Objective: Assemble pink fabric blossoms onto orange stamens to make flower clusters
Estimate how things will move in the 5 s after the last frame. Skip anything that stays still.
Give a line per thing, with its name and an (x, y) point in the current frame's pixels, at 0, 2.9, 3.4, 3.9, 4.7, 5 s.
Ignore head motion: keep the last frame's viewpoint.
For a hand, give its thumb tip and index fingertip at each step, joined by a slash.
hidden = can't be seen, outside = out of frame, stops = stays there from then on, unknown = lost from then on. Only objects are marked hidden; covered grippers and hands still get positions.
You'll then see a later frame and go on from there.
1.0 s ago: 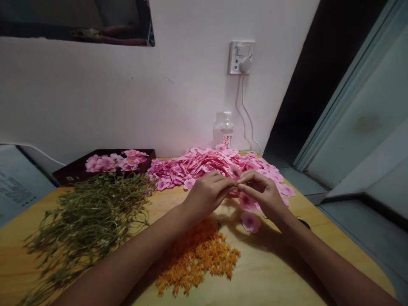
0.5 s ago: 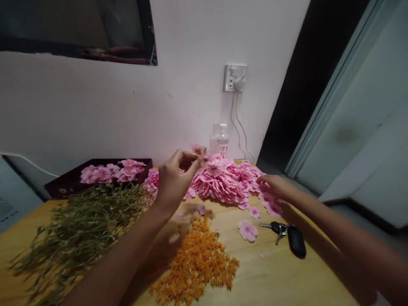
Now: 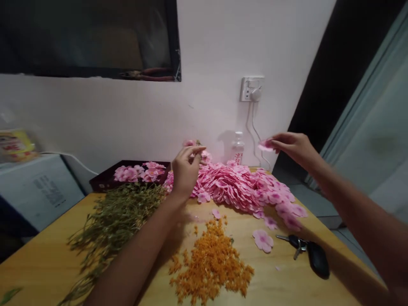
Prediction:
pink blossom sprig with green stem: (199, 153) (183, 146) (172, 141) (176, 142) (190, 150) (190, 150)
left hand: (203, 153)/(205, 149) (182, 149)/(178, 141) (174, 143)/(168, 136) (178, 144)/(173, 137) (190, 152)/(186, 146) (192, 152)/(186, 146)

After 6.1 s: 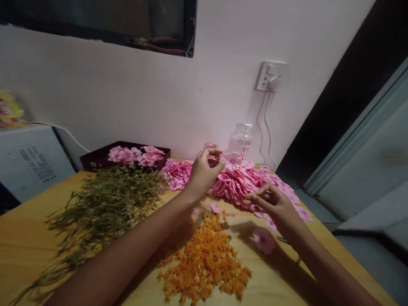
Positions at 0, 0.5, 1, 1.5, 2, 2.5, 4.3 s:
pink blossom sprig with green stem: (224, 156) (230, 166) (229, 169) (242, 186) (243, 187) (247, 190) (227, 173)
small pink fabric petal piece: (249, 201) (224, 225) (230, 220) (256, 193) (261, 194) (254, 197) hidden
left hand: (226, 163)/(222, 156) (230, 171)/(228, 163) (230, 174)/(228, 167) (239, 185)/(241, 178) (239, 188)/(243, 181) (252, 197)/(250, 188) (230, 174)/(226, 165)
right hand: (252, 197)/(258, 198) (229, 220)/(229, 221) (235, 216)/(236, 220) (257, 201)/(258, 191) (262, 197)/(262, 194) (255, 200)/(257, 196) (219, 220)/(215, 222)

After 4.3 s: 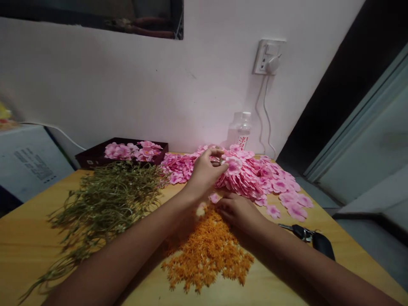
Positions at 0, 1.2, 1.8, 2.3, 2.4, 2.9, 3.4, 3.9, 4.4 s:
pink blossom sprig with green stem: (226, 162) (237, 175) (241, 178) (243, 180) (243, 180) (245, 180) stops
left hand: (229, 164)/(224, 155) (240, 174)/(232, 165) (245, 177)/(237, 167) (247, 180)/(240, 168) (247, 181)/(240, 169) (247, 181)/(240, 171) (248, 182)/(241, 171) stops
right hand: (220, 209)/(216, 212) (253, 179)/(254, 180) (249, 181)/(250, 181) (251, 186)/(253, 179) (251, 187)/(253, 178) (250, 188)/(253, 180) stops

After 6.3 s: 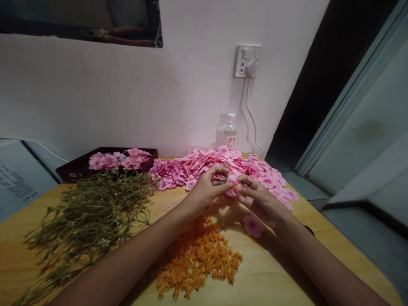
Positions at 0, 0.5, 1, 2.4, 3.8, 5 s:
left hand: (236, 186)/(229, 175) (234, 181)/(227, 172) (234, 181)/(227, 172) (238, 186)/(232, 175) (234, 185)/(229, 173) (232, 178)/(231, 173)
right hand: (237, 189)/(239, 180) (237, 184)/(237, 183) (237, 185)/(240, 187) (235, 191)/(242, 185) (242, 178)/(241, 179) (237, 187)/(245, 180)

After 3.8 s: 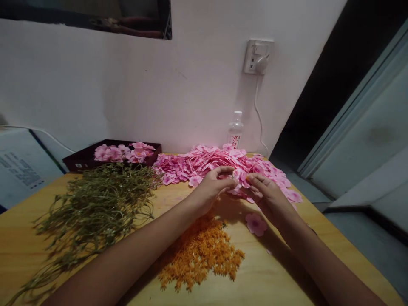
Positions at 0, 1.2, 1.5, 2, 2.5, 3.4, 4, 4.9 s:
pink blossom sprig with green stem: (238, 179) (239, 180) (239, 182) (237, 187) (237, 182) (236, 175) (235, 174) (236, 195)
left hand: (240, 183)/(235, 170) (238, 175)/(237, 171) (238, 181)/(236, 174) (241, 188)/(238, 176) (240, 184)/(231, 176) (233, 173)/(230, 168) (231, 171)/(228, 167) (238, 180)/(238, 179)
right hand: (248, 177)/(247, 178) (243, 185)/(251, 178) (242, 186)/(251, 176) (242, 188)/(249, 179) (239, 186)/(243, 177) (244, 182)/(255, 178) (250, 178)/(261, 172) (250, 180)/(261, 177)

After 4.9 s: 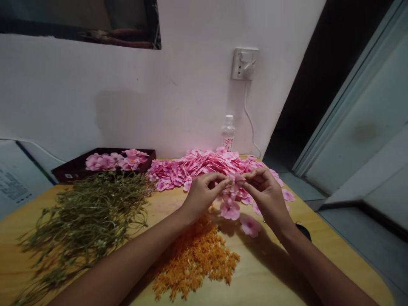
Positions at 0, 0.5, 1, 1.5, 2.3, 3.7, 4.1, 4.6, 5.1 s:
pink blossom sprig with green stem: (229, 198) (222, 204) (218, 207) (216, 207) (230, 204) (230, 201) (231, 196) (237, 188) (237, 192)
left hand: (230, 183)/(230, 182) (231, 182)/(230, 183) (231, 181)/(231, 183) (232, 184)/(231, 187) (234, 185)/(234, 187) (232, 186)/(231, 189) (227, 179)/(227, 182) (235, 189)/(237, 188) (230, 197)/(240, 194)
right hand: (240, 183)/(251, 179) (241, 183)/(254, 181) (243, 181)/(255, 180) (241, 182)/(252, 181) (245, 183)/(256, 181) (236, 185)/(252, 191) (234, 187)/(237, 186) (237, 188)/(234, 182) (240, 181)/(237, 177)

